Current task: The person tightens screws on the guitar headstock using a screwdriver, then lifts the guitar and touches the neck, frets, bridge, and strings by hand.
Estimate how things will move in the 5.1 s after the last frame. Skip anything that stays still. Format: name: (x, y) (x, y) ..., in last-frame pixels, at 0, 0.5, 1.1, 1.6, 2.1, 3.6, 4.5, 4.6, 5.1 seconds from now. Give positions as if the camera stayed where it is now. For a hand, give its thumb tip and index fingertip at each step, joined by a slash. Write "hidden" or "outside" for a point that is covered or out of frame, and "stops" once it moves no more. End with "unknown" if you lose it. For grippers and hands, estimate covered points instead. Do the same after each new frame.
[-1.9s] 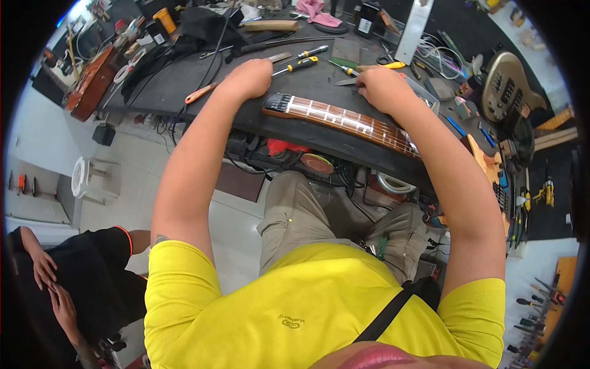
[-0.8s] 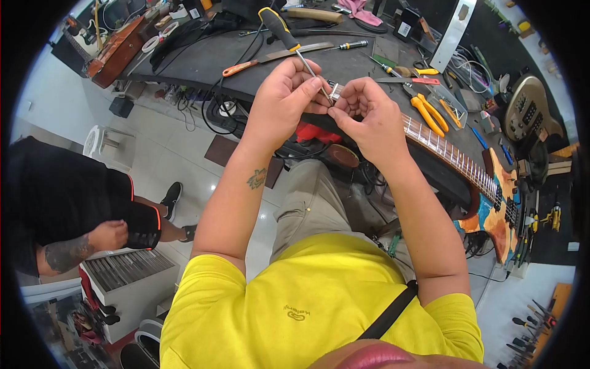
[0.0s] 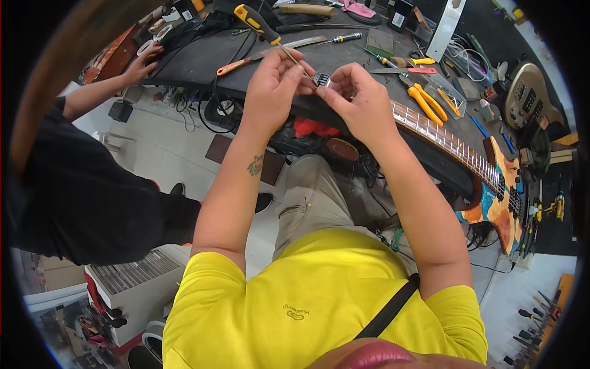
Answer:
yellow and black screwdriver: (276, 42) (311, 32) (310, 34) (319, 36) (318, 40) (323, 40) stops
left hand: (300, 63)/(303, 55) (317, 54)/(322, 47) (318, 54)/(320, 47) (320, 59)/(325, 56) (323, 61)/(324, 58) (328, 61)/(328, 63) stops
right hand: (322, 89)/(335, 81) (338, 97)/(346, 88) (338, 95)/(345, 88) (342, 39)/(346, 33) (296, 10)/outside (334, 14)/outside (330, 28)/(340, 9) (326, 21)/(341, 5) (308, 21)/(329, 10)

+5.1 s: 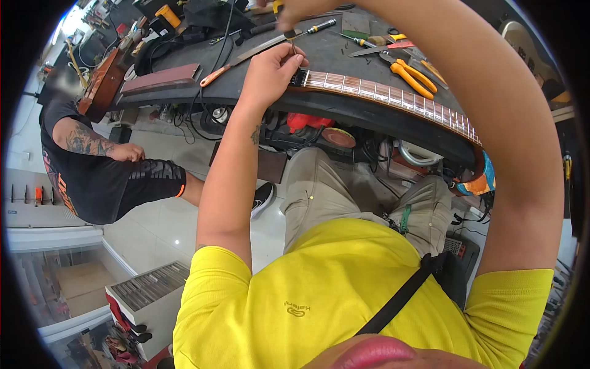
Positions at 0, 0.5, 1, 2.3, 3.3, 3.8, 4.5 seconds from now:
yellow and black screwdriver: (290, 36) (292, 38) (292, 37) (250, 35) (249, 34) (245, 36) (265, 35)
left hand: (299, 54)/(302, 56) (301, 56)/(304, 58) (301, 56)/(304, 57) (278, 45)/(280, 42) (280, 44)/(282, 42) (277, 45)/(279, 42) (286, 56)/(289, 52)
right hand: (264, 21)/(286, 4) (272, 21)/(293, 2) (281, 17)/outside (342, 53)/(342, 46) (305, 65)/(301, 37) (304, 64)/(301, 38) (307, 29)/(310, 26)

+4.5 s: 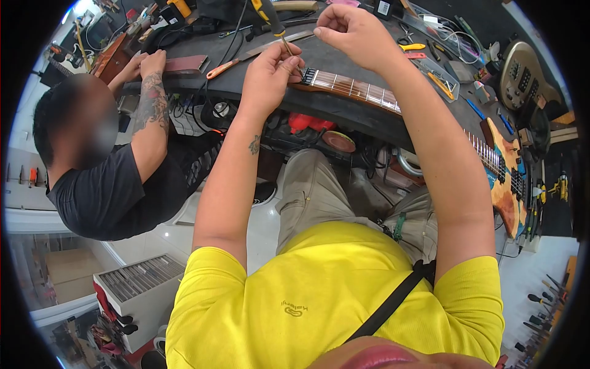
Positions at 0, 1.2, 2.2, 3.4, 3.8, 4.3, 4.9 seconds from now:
yellow and black screwdriver: (278, 32) (297, 39) (300, 40) (300, 44) (301, 45) (301, 45) (296, 43)
left hand: (297, 56)/(300, 51) (304, 56)/(305, 50) (306, 56)/(309, 53) (309, 58)/(314, 57) stops
right hand: (322, 30)/(325, 28) (284, 8)/outside (290, 24)/(282, 8) (271, 32)/(299, 15) (292, 33)/(304, 15) (302, 31)/(314, 19) (326, 23)/(340, 18)

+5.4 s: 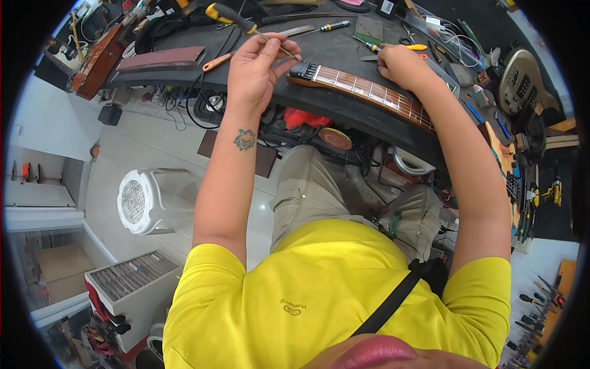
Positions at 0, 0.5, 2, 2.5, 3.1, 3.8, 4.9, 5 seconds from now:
yellow and black screwdriver: (252, 30) (228, 48) (275, 24) (285, 23) (313, 29) (308, 29) stops
left hand: (277, 38)/(288, 37) (253, 40)/(263, 40) (303, 37)/(308, 44) (304, 41)/(306, 45) (314, 49)/(313, 50) (312, 51)/(317, 49) (319, 50)/(320, 44) (317, 52)/(316, 48)
right hand: (385, 66)/(383, 62) (383, 68)/(383, 61) (324, 72)/(333, 51) (338, 45)/(342, 44) (321, 5)/outside (311, 9)/outside (297, 17)/outside (291, 16)/outside

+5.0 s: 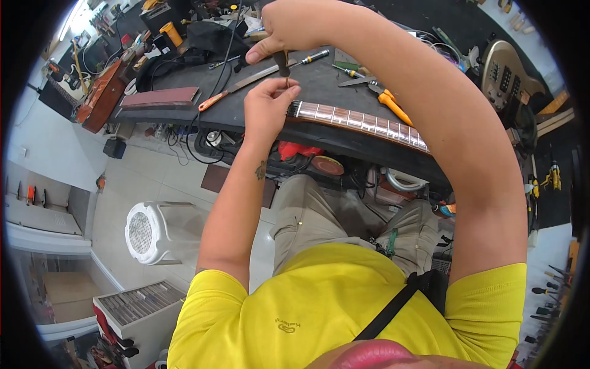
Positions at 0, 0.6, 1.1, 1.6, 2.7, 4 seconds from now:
yellow and black screwdriver: (285, 71) (282, 69) (287, 71) (281, 68) (240, 88) (249, 81)
left hand: (296, 87)/(295, 83) (290, 85)/(291, 80) (295, 84)/(299, 84) (293, 83)/(297, 84) (264, 80)/(279, 78) (277, 83)/(286, 86)
right hand: (264, 61)/(287, 37) (274, 53)/(287, 42) (270, 64)/(279, 50) (305, 46)/(306, 32) (318, 82)/(318, 76) (306, 101)/(309, 85)

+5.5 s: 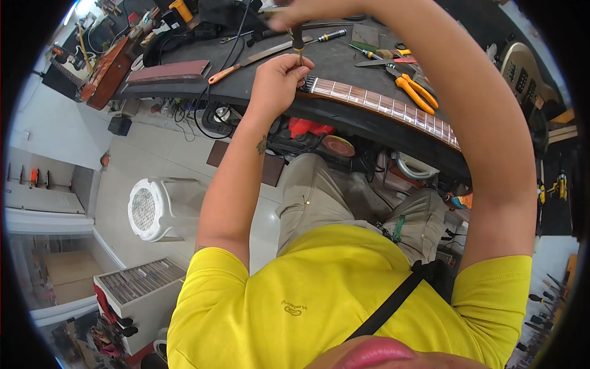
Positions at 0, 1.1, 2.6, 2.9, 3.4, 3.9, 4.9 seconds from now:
yellow and black screwdriver: (299, 47) (302, 48) (302, 49) (300, 50) (302, 50) (266, 43) (299, 62)
blue and natural wood headless electric guitar: (441, 132) (441, 132) (441, 132) (441, 132) (441, 132) (441, 132) (468, 133)
left hand: (306, 67)/(308, 67) (309, 63)/(309, 58) (310, 60)/(314, 67) (307, 60)/(313, 68) (309, 62)/(314, 70) (285, 50)/(296, 56) (324, 100)/(323, 76)
right hand: (289, 19)/(314, 8) (279, 28)/(319, 9) (294, 31)/(313, 15) (303, 32)/(301, 22) (294, 37)/(316, 23) (324, 86)/(341, 63) (397, 171)/(399, 147)

